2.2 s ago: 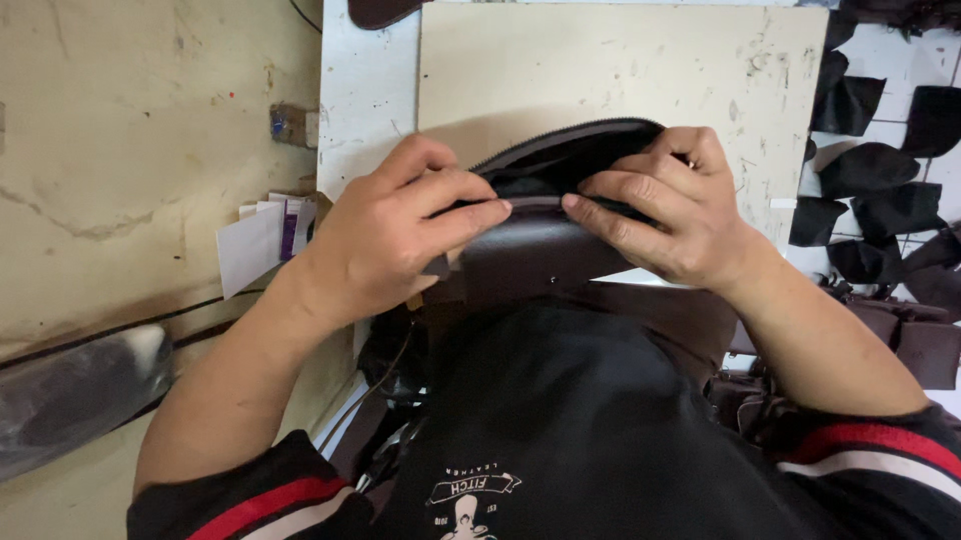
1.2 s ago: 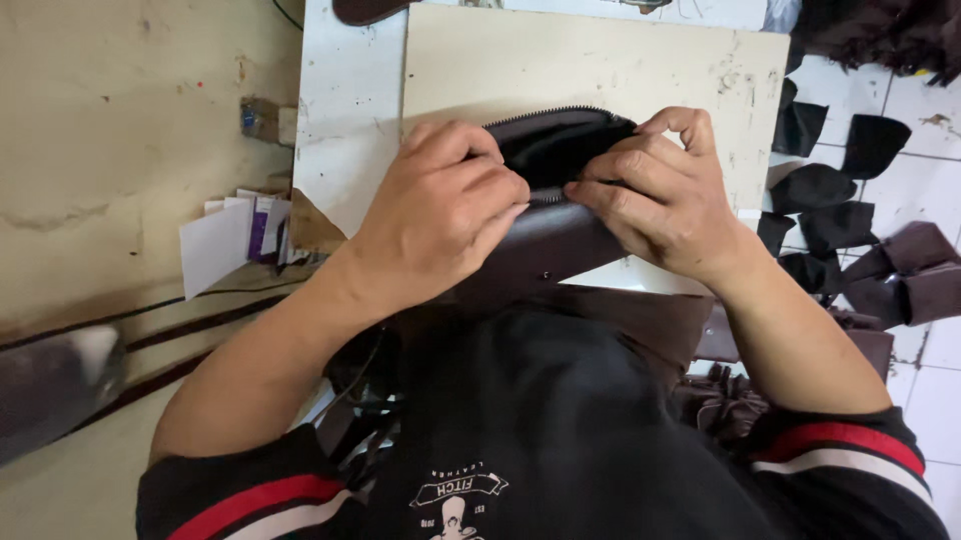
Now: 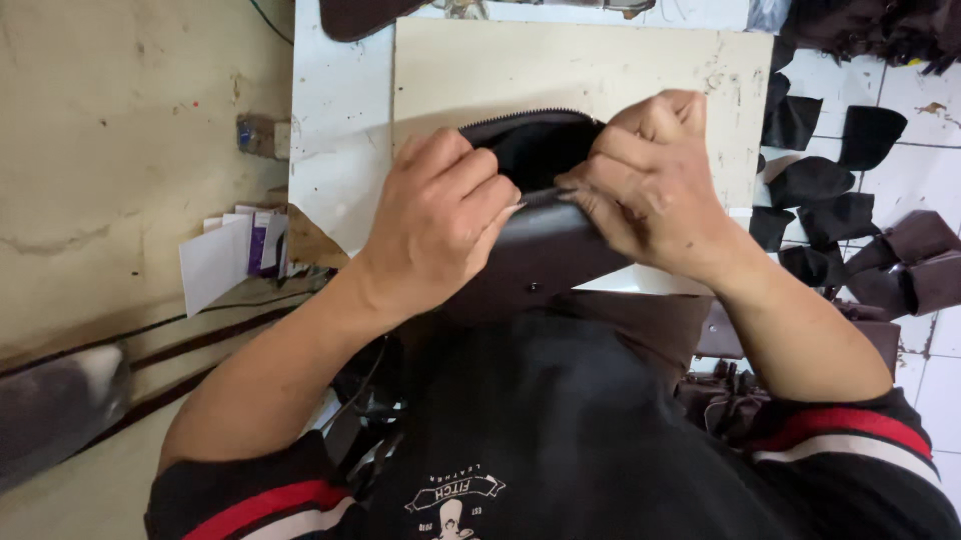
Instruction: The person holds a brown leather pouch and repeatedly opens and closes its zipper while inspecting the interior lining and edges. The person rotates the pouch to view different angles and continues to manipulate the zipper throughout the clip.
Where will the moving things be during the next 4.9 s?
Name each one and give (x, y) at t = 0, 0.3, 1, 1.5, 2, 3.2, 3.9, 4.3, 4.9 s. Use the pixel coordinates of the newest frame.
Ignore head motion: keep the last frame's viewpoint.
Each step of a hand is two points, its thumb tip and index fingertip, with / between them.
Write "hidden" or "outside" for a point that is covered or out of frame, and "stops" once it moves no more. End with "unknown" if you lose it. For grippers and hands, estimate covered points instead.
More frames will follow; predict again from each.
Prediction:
brown leather zippered pouch: (533, 207) (515, 197) (492, 220) (508, 193) (510, 184) (502, 173) (500, 173) (498, 174) (493, 178)
left hand: (504, 176)/(480, 209) (531, 205)/(526, 193) (548, 216)/(536, 250) (548, 175)/(571, 184) (545, 174)/(572, 190) (557, 173)/(557, 183) (498, 169)/(501, 178) (484, 162)/(494, 178) (485, 178)/(491, 182)
right hand: (567, 184)/(564, 178) (582, 189)/(575, 187) (593, 235)/(597, 221) (605, 195)/(613, 169) (606, 199)/(618, 163) (598, 175)/(581, 169) (604, 167)/(580, 164) (602, 168)/(580, 165) (511, 174)/(507, 165)

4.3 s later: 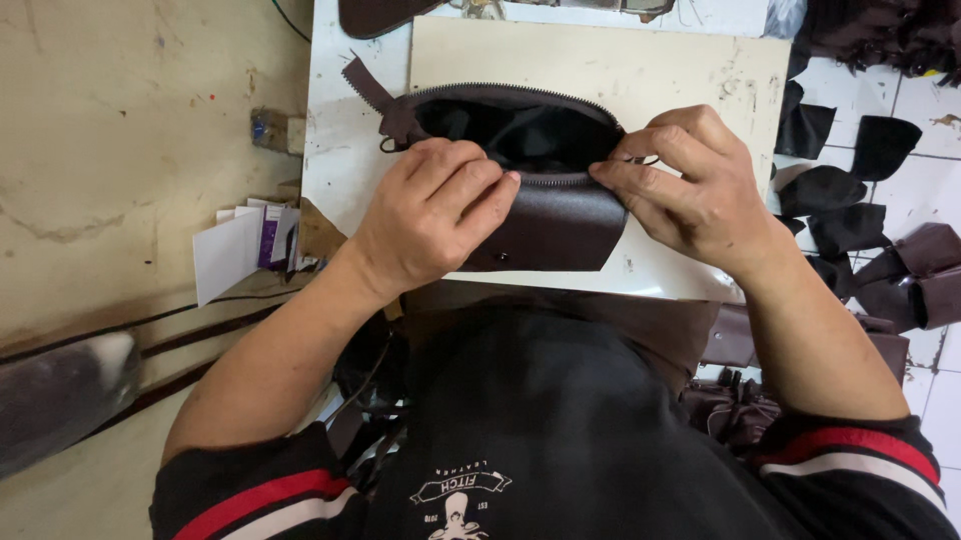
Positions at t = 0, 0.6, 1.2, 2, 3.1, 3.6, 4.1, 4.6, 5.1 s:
brown leather zippered pouch: (514, 174) (509, 178) (512, 185) (516, 158) (553, 147) (562, 146) (588, 139) (574, 144) (552, 152)
left hand: (501, 162)/(510, 179) (501, 178)/(507, 182) (489, 159)/(507, 181) (591, 201)/(595, 184) (593, 227)/(592, 208) (609, 237)/(595, 225) (592, 231)/(582, 235) (569, 259)/(561, 225) (530, 145)/(529, 133)
right hand: (617, 171)/(596, 167) (527, 175)/(523, 166) (564, 192)/(580, 187) (620, 201)/(622, 184) (625, 236)/(615, 200) (613, 244)/(608, 225) (609, 248)/(605, 235) (579, 263)/(584, 247) (557, 288)/(566, 235)

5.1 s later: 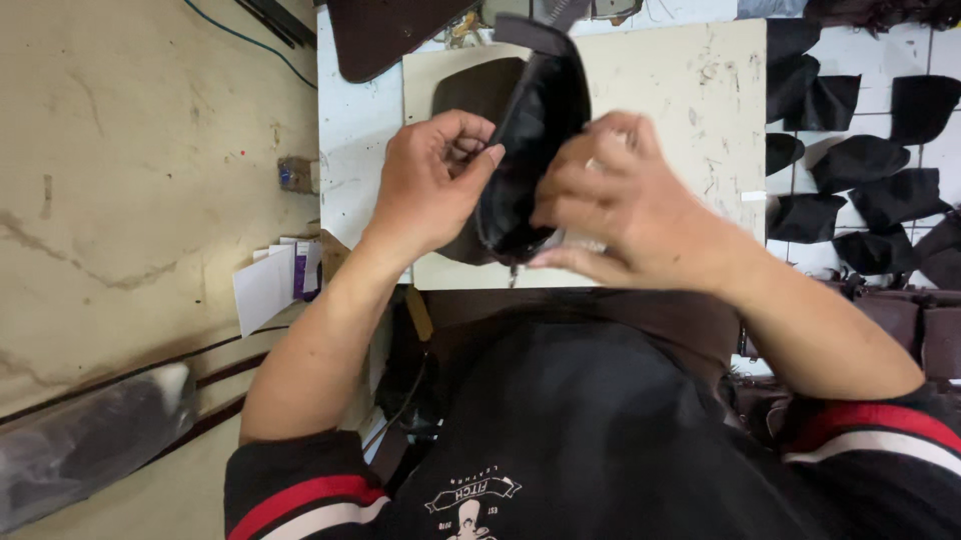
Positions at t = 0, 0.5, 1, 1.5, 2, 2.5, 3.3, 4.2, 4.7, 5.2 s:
brown leather zippered pouch: (518, 153) (544, 174) (544, 171) (546, 174) (548, 174) (540, 173) (548, 186) (502, 190) (506, 208) (492, 198)
left hand: (501, 150)/(500, 140) (535, 146)/(545, 151) (572, 140)/(563, 141) (580, 139)/(560, 150) (524, 158)/(516, 171) (471, 172)/(472, 182) (467, 186)/(470, 184) (459, 236)/(461, 215) (459, 242)/(455, 255) (467, 233)/(460, 210)
right hand: (532, 275)/(540, 227) (622, 137)/(599, 119) (601, 129)/(589, 124) (589, 138)/(595, 129) (606, 142)/(614, 137) (605, 141)/(605, 135) (506, 176)/(515, 162) (557, 210)/(540, 168) (522, 263)/(513, 261) (520, 212)/(501, 209)

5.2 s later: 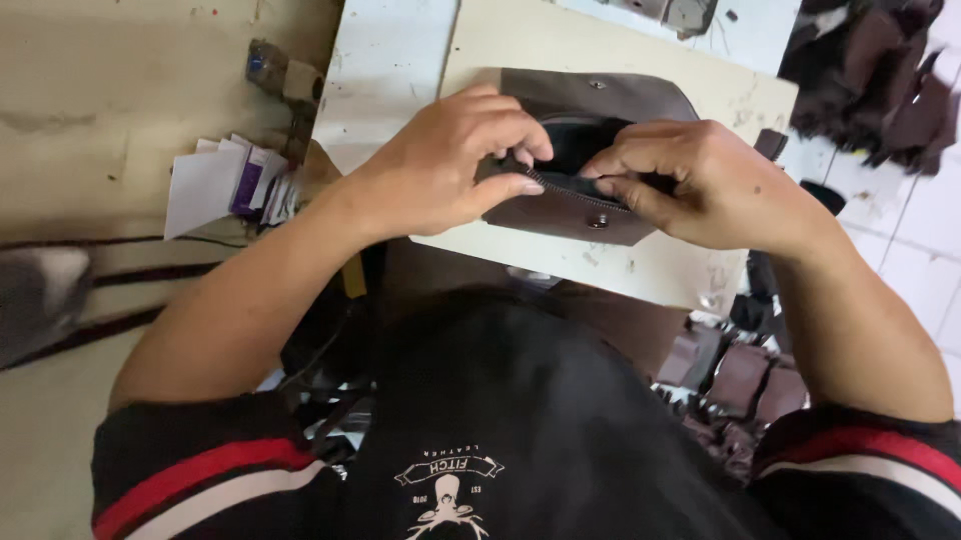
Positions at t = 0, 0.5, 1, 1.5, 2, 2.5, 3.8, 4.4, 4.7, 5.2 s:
brown leather zippered pouch: (583, 162) (574, 160) (573, 156) (571, 148) (573, 145) (573, 143) (594, 132) (608, 127) (616, 127) (616, 149)
left hand: (539, 192)/(540, 164) (542, 164)/(539, 155) (534, 155)/(548, 122) (536, 155)/(545, 128) (541, 143)/(537, 133) (540, 140)/(539, 131) (551, 148)/(551, 143) (564, 163)/(561, 155) (554, 164)/(551, 159) (526, 203)/(532, 199)
right hand: (611, 186)/(585, 177) (608, 158)/(587, 161) (592, 158)/(574, 136) (574, 137)/(560, 141) (580, 135)/(554, 131) (573, 135)/(551, 135) (600, 153)/(571, 140) (620, 168)/(585, 154) (700, 172)/(673, 144) (709, 224)/(700, 193)

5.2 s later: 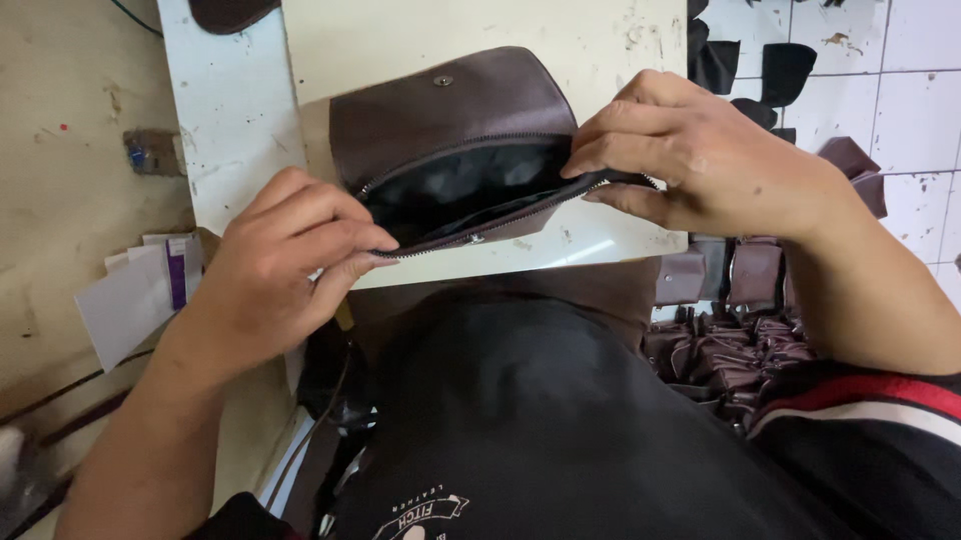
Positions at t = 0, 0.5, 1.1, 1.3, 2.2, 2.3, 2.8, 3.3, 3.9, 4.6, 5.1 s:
brown leather zippered pouch: (458, 162) (458, 148) (457, 141) (461, 148) (458, 152) (457, 155) (463, 169) (468, 164) (479, 169) (505, 175) (531, 185)
left hand: (388, 250)/(388, 248) (382, 222)/(385, 209) (380, 207)/(384, 199) (382, 224)/(384, 216) (386, 213)/(385, 207) (389, 223)/(383, 215) (391, 240)/(386, 233) (398, 216)/(393, 214) (438, 227)/(433, 234) (467, 233)/(469, 241) (464, 257)/(465, 263)
right hand: (589, 202)/(569, 173) (577, 191)/(559, 156) (560, 180)/(548, 153) (563, 197)/(551, 173) (544, 198)/(535, 185) (544, 203)/(538, 187) (554, 214)/(554, 205) (559, 201)/(571, 189) (585, 200)/(575, 193) (587, 227)/(581, 216) (611, 216)/(608, 233)

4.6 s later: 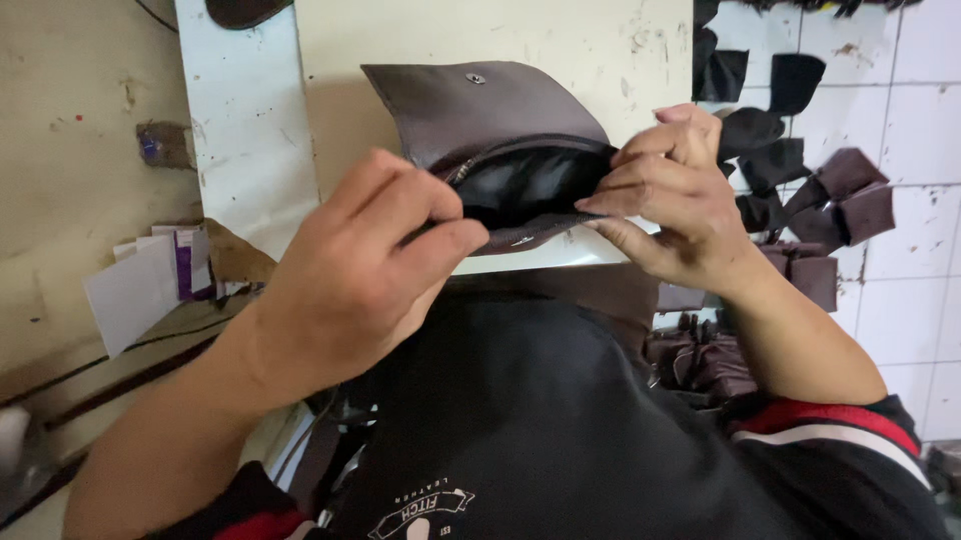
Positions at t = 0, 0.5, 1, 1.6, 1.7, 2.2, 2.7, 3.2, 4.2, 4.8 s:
brown leather zippered pouch: (508, 165) (534, 177) (526, 179) (521, 186) (519, 191) (536, 199) (550, 205) (551, 198) stops
left hand: (468, 220)/(469, 228) (465, 246)/(465, 251) (454, 254)/(460, 266) (460, 275)/(463, 288) (452, 280)/(457, 293) (471, 306)/(473, 313) (449, 260)/(491, 299) (481, 286)/(499, 301) (458, 297)/(466, 307) (452, 298)/(464, 292)
right hand: (589, 221)/(583, 209) (613, 210)/(610, 227) (589, 250)/(579, 225) (577, 249)/(581, 239) (584, 252)/(590, 245) (588, 261)/(598, 250) (591, 257)/(607, 256) (628, 250)/(644, 258) (633, 254)/(644, 269) (631, 268)/(616, 275)

